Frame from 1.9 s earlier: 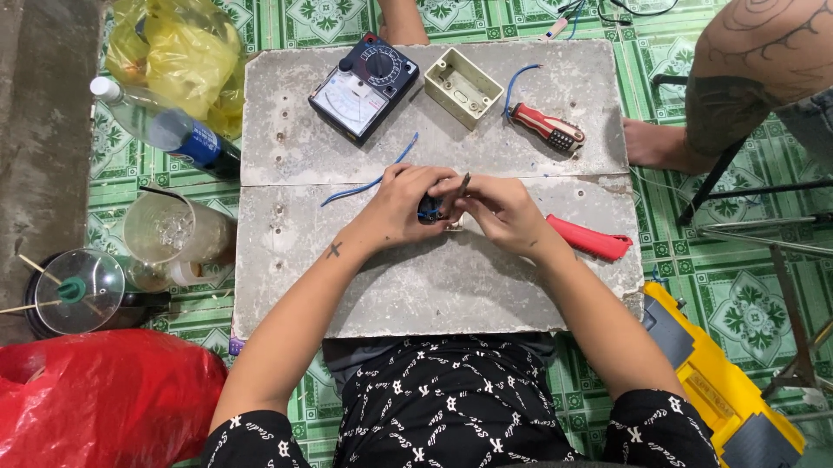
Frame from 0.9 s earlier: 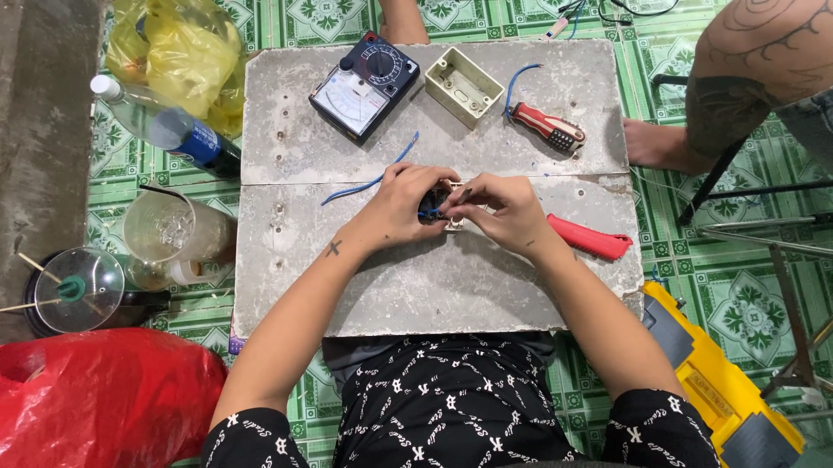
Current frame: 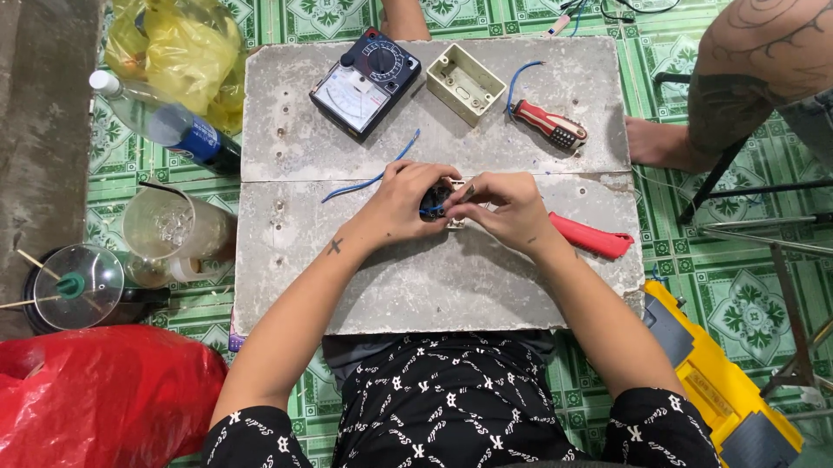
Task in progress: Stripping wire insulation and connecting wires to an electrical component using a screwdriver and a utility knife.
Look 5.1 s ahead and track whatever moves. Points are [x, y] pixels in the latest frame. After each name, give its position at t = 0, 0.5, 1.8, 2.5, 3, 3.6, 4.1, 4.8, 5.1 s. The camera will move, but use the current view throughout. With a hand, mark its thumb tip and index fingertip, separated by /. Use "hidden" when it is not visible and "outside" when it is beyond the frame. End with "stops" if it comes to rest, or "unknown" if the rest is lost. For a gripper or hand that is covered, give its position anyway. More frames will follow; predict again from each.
right hand: [451, 208]/[455, 200] [444, 212]/[454, 201] [446, 205]/[454, 201] [451, 206]/[463, 196] [449, 204]/[448, 200] [436, 210]/[442, 208] [460, 201]/[457, 205] [454, 204]/[465, 207] [456, 201]/[450, 181]

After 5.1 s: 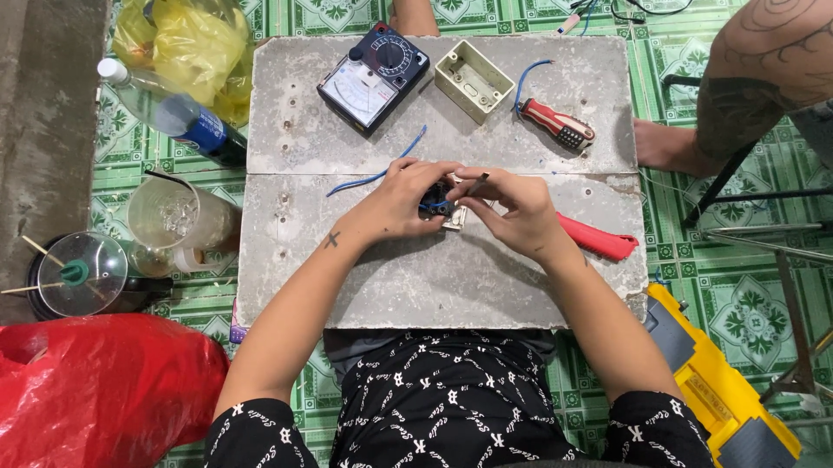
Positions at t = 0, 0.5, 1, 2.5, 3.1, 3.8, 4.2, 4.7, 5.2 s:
metal screwdriver shaft: [472, 185] [473, 189] [476, 198] [524, 167] [527, 169] stops
left hand: [438, 223]/[461, 167] [439, 224]/[461, 168] [438, 223]/[463, 168] [470, 228]/[474, 185] [475, 178]/[474, 176] [461, 129]/[462, 137] [413, 211]/[433, 148] [421, 230]/[439, 155] [420, 233]/[438, 156]
right hand: [463, 197]/[457, 176] [462, 201]/[461, 175] [456, 203]/[460, 196] [525, 166]/[527, 133] [538, 140]/[540, 119] [489, 203]/[490, 197] [455, 226]/[454, 221] [464, 232]/[461, 222] [474, 218]/[462, 214]

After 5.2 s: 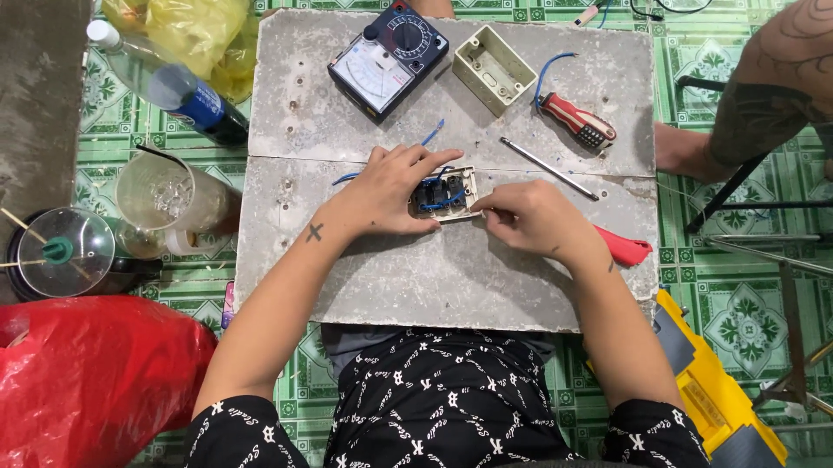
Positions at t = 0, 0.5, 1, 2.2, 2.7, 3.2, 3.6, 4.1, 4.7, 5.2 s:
white switch plate with blue wires: [439, 195] [444, 197] [446, 195] [446, 196] [459, 204] [474, 205] [474, 200] [467, 204] [454, 198] [448, 202]
left hand: [433, 228]/[459, 148] [457, 212]/[464, 170] [455, 215]/[465, 153] [446, 217]/[472, 151] [470, 205]/[480, 190] [481, 205]/[488, 206] [482, 202]/[481, 204] [475, 206]/[476, 203] [474, 207]/[477, 174] [448, 221]/[469, 149]
right hand: [492, 216]/[480, 212] [491, 208]/[484, 201] [542, 168]/[533, 164] [566, 201]/[570, 205] [495, 204]/[495, 200] [482, 207]/[481, 209] [487, 203]/[482, 206] [483, 206]/[481, 206] [495, 193]/[496, 191] [474, 219]/[476, 211]

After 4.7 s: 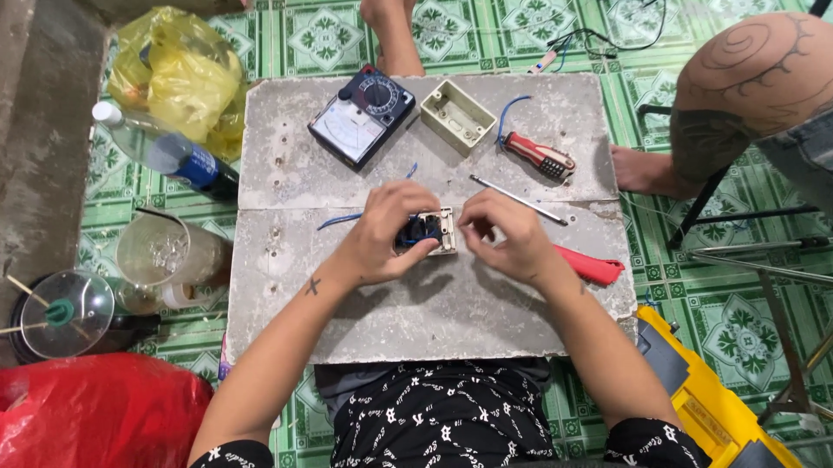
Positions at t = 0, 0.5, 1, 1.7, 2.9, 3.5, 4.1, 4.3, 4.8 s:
left hand: [441, 238]/[440, 208] [425, 253]/[435, 186] [424, 253]/[439, 188] stops
right hand: [461, 223]/[461, 222] [449, 249]/[450, 241] [450, 249]/[450, 243] [462, 260]/[454, 240] [459, 263]/[449, 243] [456, 259]/[444, 242] [458, 258]/[444, 243] [457, 256]/[441, 241] [451, 260]/[448, 253]

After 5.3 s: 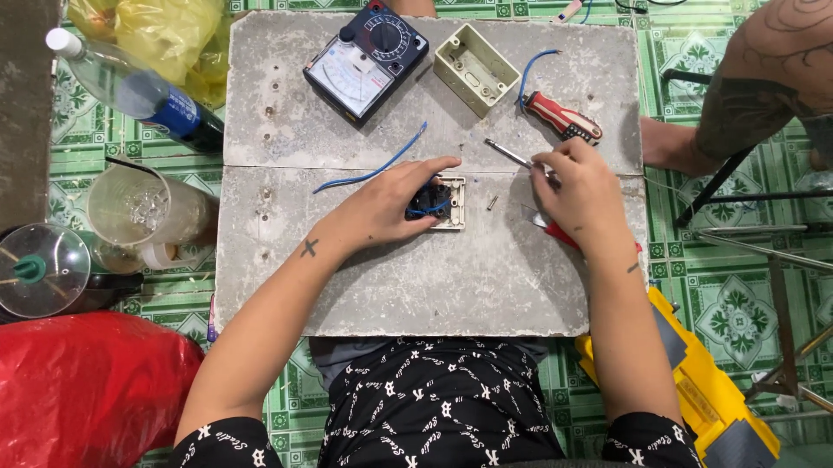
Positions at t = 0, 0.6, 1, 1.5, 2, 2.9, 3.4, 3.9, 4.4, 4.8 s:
red utility knife: [565, 234] [565, 234] [578, 245] [566, 252] [677, 184] [550, 212] [539, 199] [539, 191] [544, 199] [536, 194]
left hand: [432, 223]/[456, 158] [430, 222]/[456, 156] [431, 226]/[458, 165] [431, 229]/[455, 167] [433, 238]/[456, 180] [436, 236]/[453, 176] [434, 226]/[452, 166] stops
right hand: [536, 172]/[536, 161] [535, 195]/[535, 179] [551, 241]/[548, 218] [564, 197]/[542, 192] [547, 195]/[534, 141] [476, 221]/[474, 215] [472, 222]/[467, 218] [470, 220]/[465, 214] [472, 223]/[465, 220] [470, 225]/[463, 213]

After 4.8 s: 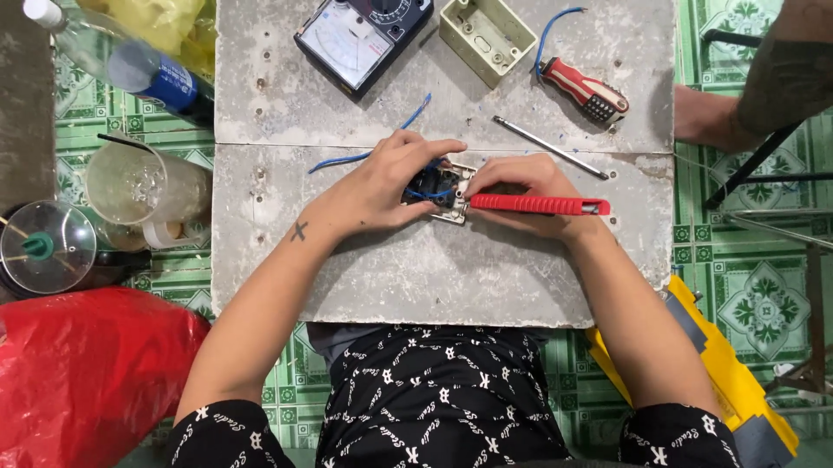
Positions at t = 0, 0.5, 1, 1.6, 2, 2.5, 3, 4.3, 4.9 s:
red utility knife: [534, 204] [519, 202] [519, 194] [516, 196] [523, 193] [517, 196] [510, 209] [528, 250] [528, 250]
right hand: [473, 211]/[466, 198] [469, 217]/[462, 209] [467, 215]/[461, 207] [464, 215]/[459, 209] [469, 216]/[463, 207] [466, 215]/[460, 209] [460, 217]/[455, 216] [555, 211]/[530, 197] [537, 166]/[534, 162]

